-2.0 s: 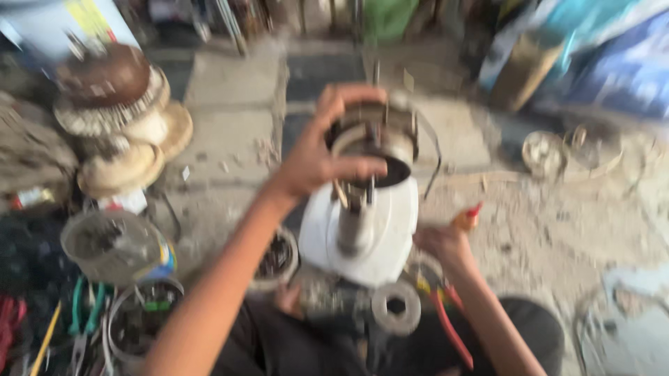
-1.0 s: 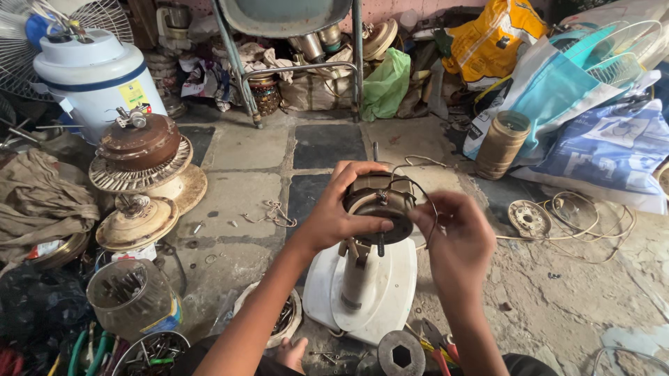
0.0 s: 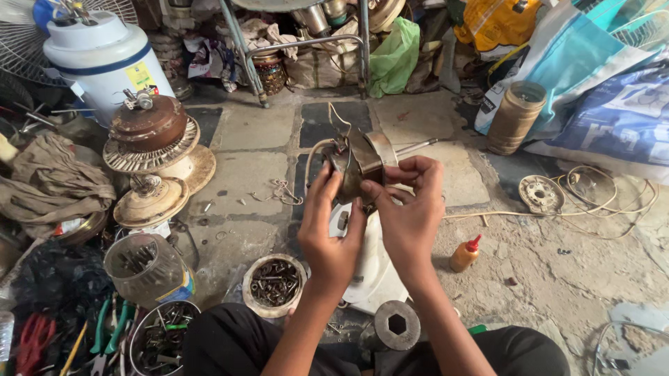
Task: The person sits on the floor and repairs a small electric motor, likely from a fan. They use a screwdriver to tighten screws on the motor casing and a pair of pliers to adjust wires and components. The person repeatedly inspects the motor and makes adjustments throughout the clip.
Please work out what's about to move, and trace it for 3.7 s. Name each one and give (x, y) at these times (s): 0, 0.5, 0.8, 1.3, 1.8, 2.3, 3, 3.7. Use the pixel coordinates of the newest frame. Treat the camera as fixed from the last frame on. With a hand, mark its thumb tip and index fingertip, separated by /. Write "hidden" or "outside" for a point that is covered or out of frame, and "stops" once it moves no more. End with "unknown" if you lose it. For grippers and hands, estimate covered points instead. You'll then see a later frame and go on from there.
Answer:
left hand: (356, 202)/(339, 176) (353, 197)/(351, 177) (355, 197)/(354, 176) (352, 191)/(351, 167) (354, 197)/(352, 176) stops
right hand: (370, 184)/(402, 166) (435, 261)/(436, 253) (407, 263)/(411, 260) (403, 268)/(406, 265) (406, 174)/(411, 168) (389, 175)/(391, 167) (389, 174)/(389, 162) (390, 175)/(388, 160)

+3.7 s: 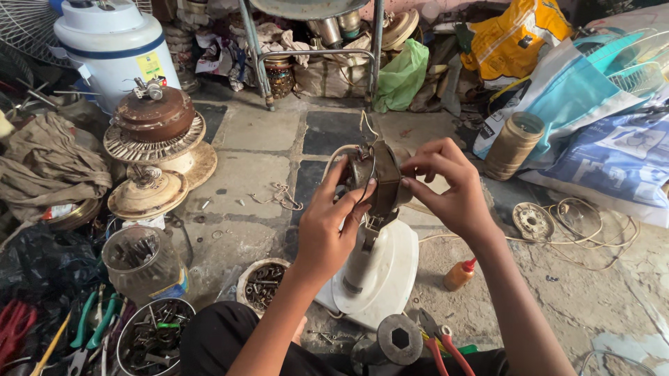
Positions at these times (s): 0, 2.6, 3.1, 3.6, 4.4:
table fan motor on white stand: (376, 183) (373, 174) stops
left hand: (367, 206)/(371, 183) (391, 196)/(358, 171) stops
right hand: (407, 184)/(407, 169) (371, 344)/(365, 336) (408, 177)/(423, 155) (404, 176)/(431, 156) (399, 174)/(401, 162)

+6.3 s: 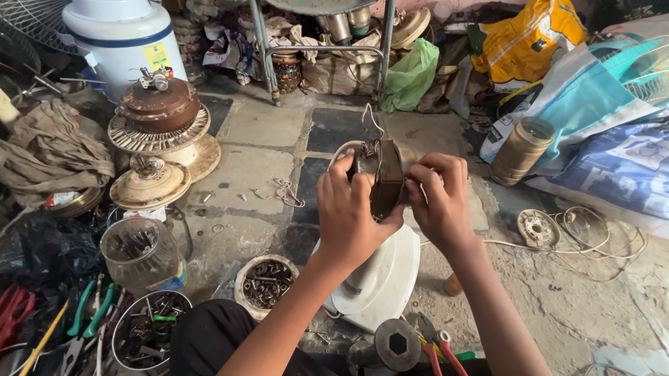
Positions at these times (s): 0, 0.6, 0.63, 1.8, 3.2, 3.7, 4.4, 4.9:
table fan motor on white stand: (385, 180) (384, 179) (383, 179) (386, 179) (383, 179) (394, 173) (397, 174) (391, 174)
left hand: (400, 206)/(370, 178) (400, 205)/(371, 177) (399, 205)/(371, 178) (400, 207)/(374, 177) (398, 205)/(372, 177) (405, 206)/(383, 172) (408, 206)/(385, 172) (402, 203)/(378, 172)
right hand: (410, 182)/(411, 168) (411, 188)/(413, 172) (411, 188)/(413, 172) (415, 185)/(415, 172) (408, 182)/(413, 171) (419, 174)/(421, 164) (422, 180)/(426, 170) (416, 179)/(420, 166)

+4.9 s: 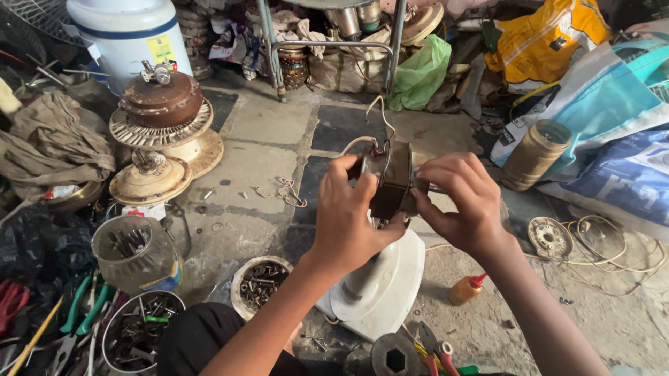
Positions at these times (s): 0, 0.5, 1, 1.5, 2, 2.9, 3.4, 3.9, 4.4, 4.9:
table fan motor on white stand: (390, 183) (387, 180) (388, 179) (383, 182) (381, 177) (380, 181) (394, 183) (414, 202) stops
left hand: (401, 215)/(375, 182) (398, 215)/(373, 181) (397, 214)/(372, 178) (363, 217)/(363, 176) (363, 184)/(362, 165) (364, 184)/(360, 167) (367, 210)/(372, 173) (382, 235)/(408, 179) (399, 233)/(422, 150) (426, 233)/(434, 169)
right hand: (417, 189)/(422, 176) (414, 187)/(415, 175) (412, 184)/(413, 175) (409, 187)/(411, 178) (407, 187)/(410, 178) (413, 188)/(414, 176) outside/(478, 371) (444, 369)/(462, 363) (410, 338)/(413, 333) (410, 341)/(416, 332)

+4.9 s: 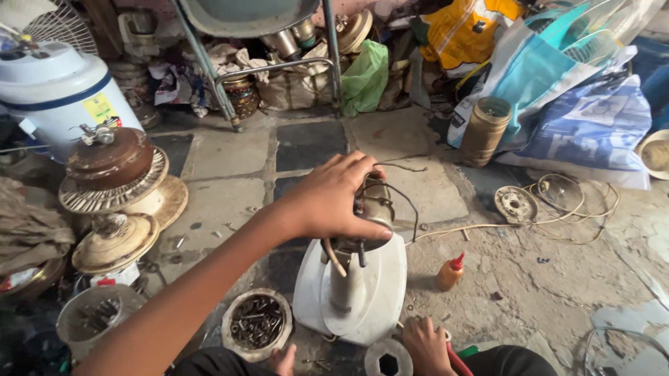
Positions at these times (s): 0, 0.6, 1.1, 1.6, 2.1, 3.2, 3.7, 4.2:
table fan motor on white stand: (364, 214) (356, 220) (348, 218) (352, 215) (354, 215) (354, 210) stops
yellow screwdriver: hidden hidden (429, 292) (418, 252) (411, 252) (400, 231) (412, 215) (408, 220)
left hand: (382, 239)/(378, 177) (365, 159)/(386, 175) (362, 180)/(374, 180) (366, 176)/(370, 176) (368, 170)/(374, 176) (366, 167)/(369, 172) stops
right hand: (409, 340)/(413, 330) (418, 354)/(410, 343) (424, 309)/(427, 271) (408, 260)/(406, 230) (405, 260)/(403, 230) (403, 249)/(400, 222) (417, 237)/(412, 211) (409, 235)/(424, 227)

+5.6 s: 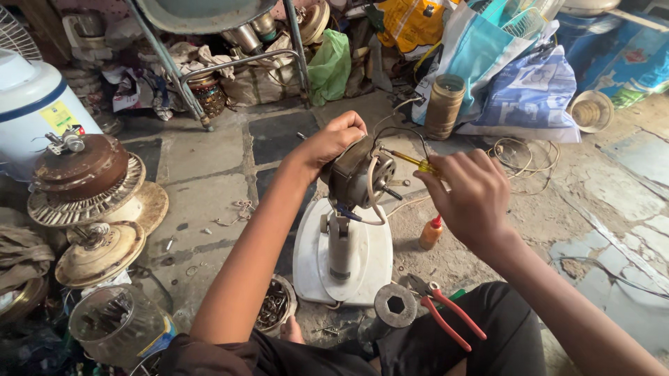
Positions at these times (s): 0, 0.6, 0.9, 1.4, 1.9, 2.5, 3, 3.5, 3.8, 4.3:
table fan motor on white stand: (356, 178) (358, 175) (361, 179) (349, 163) (372, 176) stops
yellow screwdriver: (421, 165) (415, 162) (412, 163) (453, 240) (451, 285) (450, 274) (450, 274) (450, 274) (450, 274) hidden
long metal screw: hidden hidden hidden hidden hidden hidden outside (436, 286) (430, 214) (406, 211)
left hand: (364, 136)/(365, 136) (362, 135)/(363, 135) (364, 139)/(365, 139) (345, 121)/(345, 124) (305, 187)/(299, 194) (323, 328)/(323, 327) (341, 329)/(343, 328) (344, 326)/(342, 327) (340, 330)/(342, 330) (342, 332)/(343, 327)
right hand: (417, 175)/(433, 169) (412, 171)/(431, 166) (422, 164)/(428, 176) (463, 236)/(457, 246) (468, 281)/(472, 274) (340, 334)/(342, 328) outside (469, 270)/(474, 264) (447, 231)/(444, 223) (422, 214)/(423, 210)

